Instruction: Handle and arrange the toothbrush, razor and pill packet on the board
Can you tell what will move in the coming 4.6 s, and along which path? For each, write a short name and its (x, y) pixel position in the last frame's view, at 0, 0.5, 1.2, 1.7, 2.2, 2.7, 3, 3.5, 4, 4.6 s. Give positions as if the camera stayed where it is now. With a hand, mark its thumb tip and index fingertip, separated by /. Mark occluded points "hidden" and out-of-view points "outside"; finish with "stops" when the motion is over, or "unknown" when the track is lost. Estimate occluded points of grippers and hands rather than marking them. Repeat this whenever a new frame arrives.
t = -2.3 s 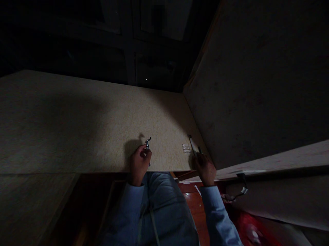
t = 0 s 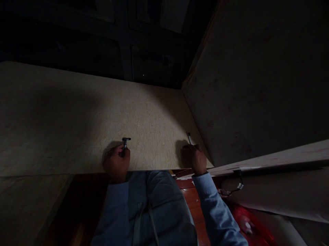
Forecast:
teal and black razor cartridge: hidden hidden (163, 151) (149, 154) (148, 153) (149, 153) (149, 152) (148, 153) (149, 154) (151, 154)
left hand: (125, 148)/(124, 146) (125, 149)/(123, 145) (126, 148)/(124, 142) (148, 161)/(146, 145) (150, 158)/(148, 147) (150, 158)/(148, 147) (150, 158)/(148, 147) (150, 158)/(148, 147) (151, 158)/(151, 150) (151, 159)/(152, 154)
right hand: (185, 149)/(185, 148) (186, 149)/(188, 146) (163, 154)/(163, 150) (153, 157)/(150, 153) (151, 154)/(146, 155) (152, 153)/(148, 154) (152, 152)/(147, 153) (150, 153)/(146, 154) (156, 152)/(152, 152) (155, 155)/(151, 154)

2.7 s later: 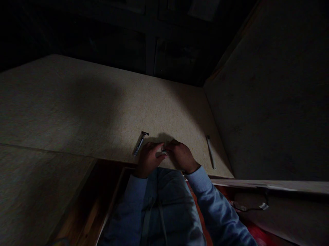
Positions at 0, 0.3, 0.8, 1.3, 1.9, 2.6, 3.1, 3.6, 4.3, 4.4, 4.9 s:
small clear plastic packet: (162, 152) (164, 151) (162, 152) (165, 151) (166, 150) (166, 152) (158, 147) (123, 136) stops
teal and black razor cartridge: (164, 150) (165, 149) (164, 150) (165, 151) (167, 151) (166, 152) (158, 148) (123, 136) stops
left hand: (165, 155)/(164, 144) (165, 155)/(164, 144) (165, 155)/(164, 144) (166, 155)/(167, 147) (165, 156)/(167, 152) (165, 156)/(166, 147) (156, 152)/(157, 142) (121, 140)/(123, 132) (145, 144)/(142, 138) (146, 143)/(143, 137) (143, 141)/(142, 137)
right hand: (168, 151)/(163, 151) (167, 149)/(162, 150) (166, 151)/(161, 151) (172, 151)/(168, 149) (171, 153)/(167, 151) (172, 154)/(169, 149) (175, 151)/(172, 148) (175, 152)/(172, 149) (178, 151)/(174, 150) (183, 151)/(179, 149) (209, 149)/(208, 152)

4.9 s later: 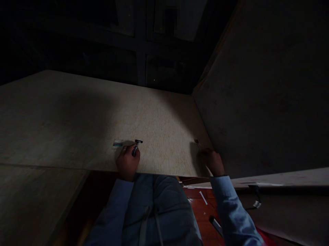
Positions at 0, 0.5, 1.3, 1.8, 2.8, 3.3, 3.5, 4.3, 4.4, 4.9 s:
silver and black razor handle: (136, 148) (120, 151) (114, 154) (153, 152) (167, 144) (166, 147) (167, 147) (166, 146) (166, 146) (164, 144)
white toothbrush with dark bristles: (199, 150) (149, 148) (127, 142) (129, 146) stops
black razor head cartridge: (139, 141) (129, 140) (128, 144) (156, 138) (166, 141) (167, 144) (166, 145) (167, 144) (169, 143) (173, 138)
left hand: (137, 149)/(136, 146) (127, 150)/(125, 147) (125, 152)/(124, 149) (156, 147)/(154, 142) (164, 141)/(164, 148) (164, 143)/(165, 151) (164, 146)/(165, 153) (165, 147)/(165, 156) (164, 147)/(164, 156) (160, 143)/(164, 148)
right hand: (201, 153)/(200, 155) (146, 147)/(149, 148) (136, 150)/(136, 151) (171, 145)/(170, 146) (169, 145)/(164, 138) (171, 146)/(164, 139) (171, 148)/(163, 141) (170, 148)/(163, 140) (171, 146)/(164, 139) (177, 139)/(169, 135)

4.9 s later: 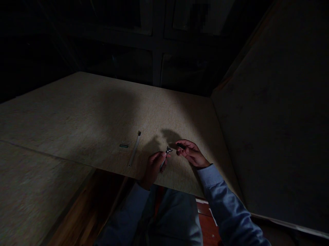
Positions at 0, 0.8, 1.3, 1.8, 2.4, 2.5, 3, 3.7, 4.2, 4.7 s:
black razor head cartridge: (181, 146) (186, 143) (186, 143) (187, 141) (192, 142) (194, 143) (193, 146) (197, 154) (203, 158) (204, 157)
left hand: (165, 152)/(169, 157) (164, 151)/(167, 151) (164, 150)/(167, 151) (162, 150)/(166, 148) (160, 150)/(162, 146) (160, 150)/(162, 146) (160, 150)/(161, 147) (161, 151)/(164, 148) (165, 153)/(166, 151) (166, 153)/(166, 152)
right hand: (185, 150)/(176, 143) (188, 149)/(183, 139) (186, 150)/(184, 140) (189, 146)/(185, 137) (193, 147)/(190, 138) (195, 148)/(192, 139) (195, 150)/(192, 142) (199, 159)/(196, 150) (206, 163)/(203, 154) (207, 162)/(204, 154)

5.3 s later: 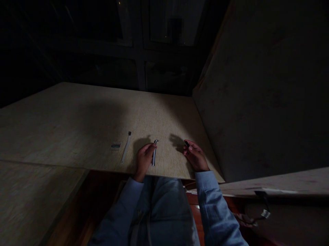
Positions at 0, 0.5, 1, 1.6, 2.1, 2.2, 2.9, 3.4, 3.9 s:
silver and black razor handle: (154, 152) (149, 152) (154, 143) (154, 146) stops
white toothbrush with dark bristles: (126, 146) (126, 146) (126, 146) (128, 144) (125, 140) (116, 142) (130, 140) (159, 149) (155, 144)
black razor head cartridge: (187, 144) (187, 144) (187, 144) (185, 146) (185, 145) (185, 145) (185, 145) (176, 146) (165, 142)
left hand: (156, 145)/(156, 146) (150, 143)/(151, 145) (156, 141)/(156, 147) (128, 150)/(128, 150) (123, 147)/(124, 140) (117, 145)/(113, 140) (133, 140)/(132, 139) (159, 151)/(162, 154) (155, 150)/(157, 143)
right hand: (189, 147)/(186, 142) (189, 148)/(186, 142) (189, 147)/(186, 142) (188, 148)/(185, 142) (187, 148)/(185, 143) (187, 148)/(185, 143) (187, 147)/(185, 142) (179, 149)/(176, 143) (166, 147)/(165, 139)

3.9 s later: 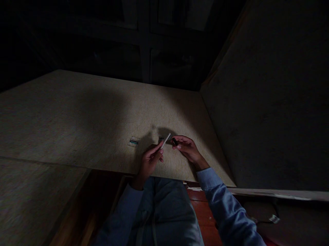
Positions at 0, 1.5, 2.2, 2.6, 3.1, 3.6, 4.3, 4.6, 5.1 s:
white toothbrush with dark bristles: (163, 144) (168, 147) (168, 149) (171, 150) (170, 149) (169, 149) (171, 150) (171, 149) (168, 152)
black razor head cartridge: (175, 142) (177, 143) (178, 145) (178, 144) (179, 145) (178, 145) (176, 148) stops
left hand: (163, 151)/(164, 142) (166, 154)/(167, 146) (166, 155)/(168, 147) (168, 158)/(170, 150) (167, 157)/(169, 149) (166, 155)/(168, 148) (176, 153)/(176, 149) (178, 149)/(177, 150) (180, 150)/(175, 153)
right hand: (176, 148)/(174, 139) (177, 148)/(176, 140) (180, 149)/(177, 141) (179, 150)/(177, 140) (180, 149)/(177, 140) (182, 150)/(177, 142) (178, 154)/(174, 145) (179, 152)/(176, 146) (181, 158)/(173, 144)

